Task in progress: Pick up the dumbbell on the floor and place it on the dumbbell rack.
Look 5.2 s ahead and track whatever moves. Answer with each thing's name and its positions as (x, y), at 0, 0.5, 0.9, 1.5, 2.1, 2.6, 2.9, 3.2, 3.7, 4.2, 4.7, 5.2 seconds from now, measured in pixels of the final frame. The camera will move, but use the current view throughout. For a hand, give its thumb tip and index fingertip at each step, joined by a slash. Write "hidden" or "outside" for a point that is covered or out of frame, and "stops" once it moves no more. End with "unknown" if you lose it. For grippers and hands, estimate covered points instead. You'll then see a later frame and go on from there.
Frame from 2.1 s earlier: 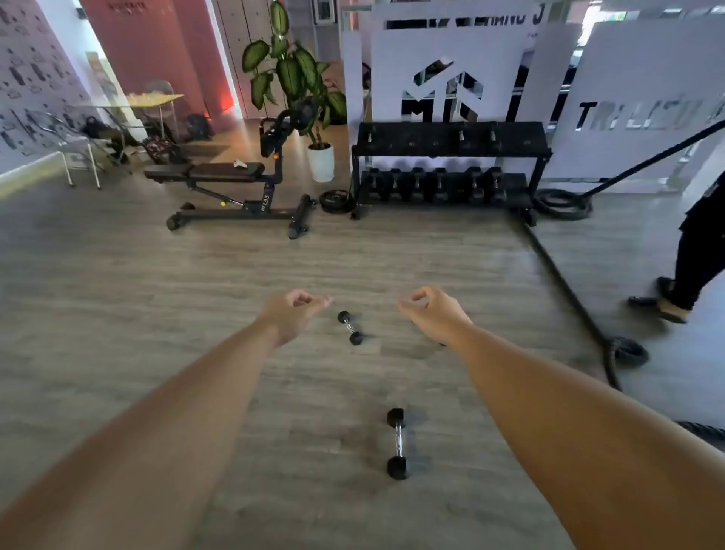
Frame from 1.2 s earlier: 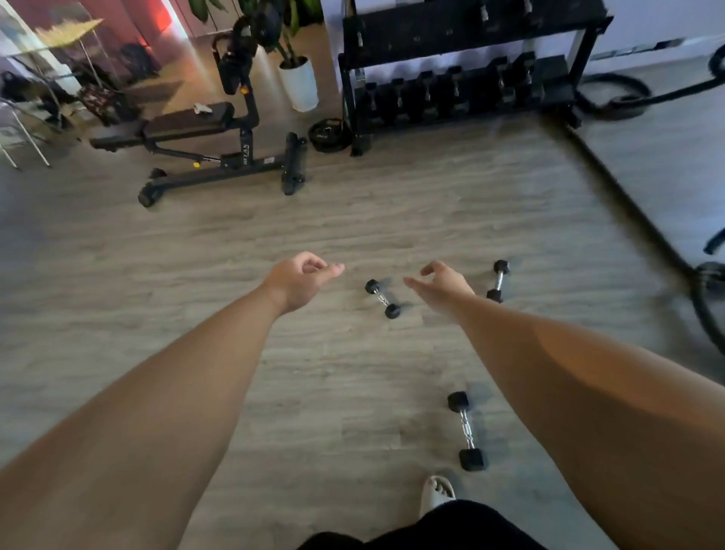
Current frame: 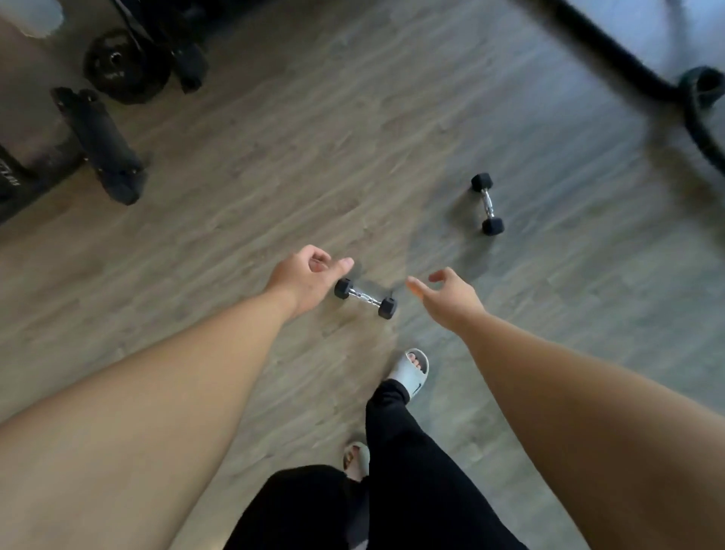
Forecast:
small black hex dumbbell: (365, 297) (365, 297) (365, 298) (344, 231) outside outside outside outside outside outside outside outside
left hand: (350, 256)/(333, 263) (351, 263)/(338, 266) (356, 282)/(341, 277) (337, 211)/(323, 207) outside outside outside outside outside outside outside outside
right hand: (405, 273)/(427, 279) (391, 269)/(406, 285) (375, 289)/(391, 299) (363, 236)/(375, 242) (195, 9)/(233, 33) outside outside outside outside outside outside outside

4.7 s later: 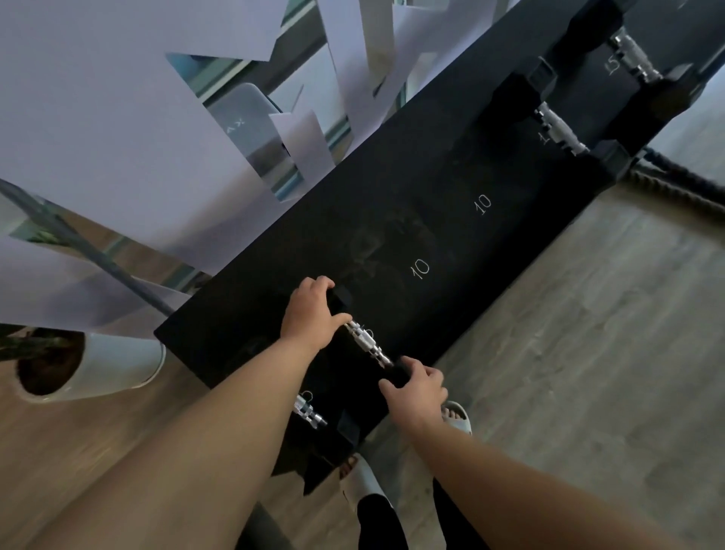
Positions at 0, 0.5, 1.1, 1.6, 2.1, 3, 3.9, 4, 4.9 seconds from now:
medium black hex dumbbell: (306, 411) (306, 411) (294, 407) (291, 406) (317, 385) (507, 189) (525, 179) (534, 177) (646, 358)
left hand: (349, 317)/(331, 284) (342, 322)/(333, 283) (281, 376)/(263, 326) (267, 390)/(266, 335) (296, 353)/(300, 283) (470, 184)/(461, 132) (439, 206)/(443, 181) (436, 198)/(439, 182) outside
right hand: (385, 378)/(405, 355) (382, 385)/(403, 352) (338, 419)/(362, 396) (316, 429)/(352, 408) (352, 401)/(386, 380) (515, 222)/(540, 225) (538, 234)/(558, 231) (552, 228)/(564, 228) outside

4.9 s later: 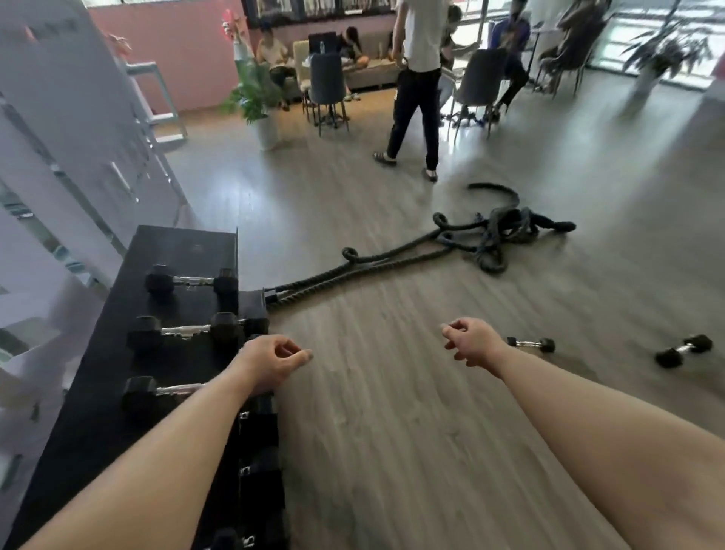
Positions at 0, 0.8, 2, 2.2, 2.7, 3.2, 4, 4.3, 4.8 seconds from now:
small black hex dumbbell: (529, 344) (529, 344) (529, 344) (529, 344) (530, 342) (530, 341) (539, 208) (536, 171) (514, 208)
left hand: (321, 352)/(310, 360) (628, 317)/(605, 335) (563, 257)/(554, 267) (553, 274)/(543, 285) (526, 327)/(504, 332) (521, 334)/(510, 334) (529, 207)/(509, 211) (531, 168)/(505, 173) (516, 207)/(480, 220)
right hand: (450, 329)/(454, 340) (689, 345)/(695, 356) (600, 268)/(602, 276) (584, 285)/(587, 293) (542, 331)/(552, 336) (540, 333)/(544, 333) (546, 199)/(549, 199) (542, 164)/(537, 163) (512, 204)/(500, 203)

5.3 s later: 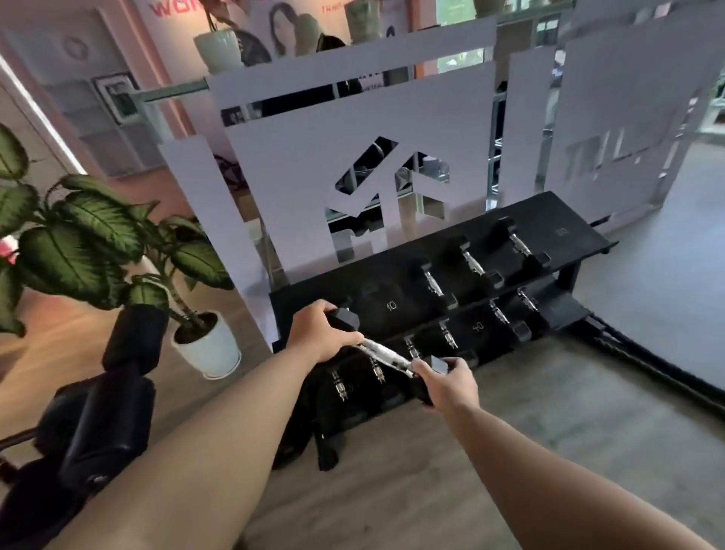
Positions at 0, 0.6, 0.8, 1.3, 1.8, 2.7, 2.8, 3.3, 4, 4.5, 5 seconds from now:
small black hex dumbbell: (385, 355) (295, 328) (293, 326) (303, 334) stops
left hand: (365, 337)/(338, 313) (287, 309)/(278, 294) (287, 306)/(282, 292) (298, 318)/(300, 304) (301, 322)/(305, 308) (331, 256)/(331, 259) (342, 233)/(342, 238) (414, 170)/(421, 188) unknown
right hand: (411, 359)/(434, 362) (306, 341)/(317, 351) (302, 340)/(311, 352) (308, 346)/(326, 361) (315, 353)/(334, 362) (362, 264)/(363, 272) (375, 244)/(377, 253) (482, 187)/(490, 207) unknown

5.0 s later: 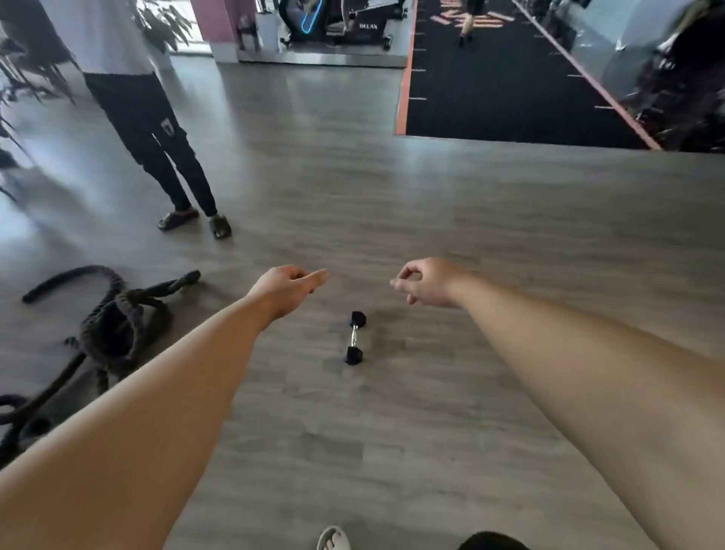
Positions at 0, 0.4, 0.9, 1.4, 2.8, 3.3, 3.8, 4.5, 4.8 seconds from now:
medium black hex dumbbell: (355, 337) (355, 337) (355, 337) (355, 337) (343, 337) (282, 341) (248, 507) outside hidden
left hand: (329, 269)/(317, 290) (364, 248)/(353, 269) (346, 270)/(344, 288) (332, 270)/(334, 283) (337, 345)/(329, 361) (272, 359)/(250, 390) (240, 549)/outside unknown
right hand: (390, 282)/(402, 288) (410, 249)/(420, 255) (380, 251)/(383, 250) (354, 260)/(357, 260) (342, 325)/(341, 315) (281, 325)/(277, 313) (246, 465)/(229, 438) outside unknown

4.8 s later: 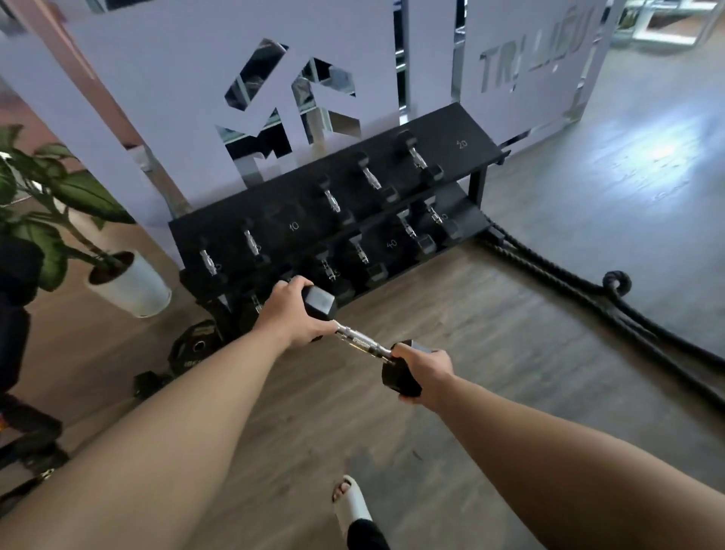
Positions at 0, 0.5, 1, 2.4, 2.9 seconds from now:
medium black hex dumbbell: (362, 341) (298, 262) (275, 217) (289, 220) (290, 219)
left hand: (341, 327)/(312, 289) (280, 244)/(270, 216) (261, 204)/(253, 186) (279, 211)/(285, 194) (280, 213)/(286, 195)
right hand: (386, 353)/(408, 357) (318, 272)/(339, 282) (292, 223)/(311, 235) (299, 232)/(315, 240) (300, 228)/(316, 236)

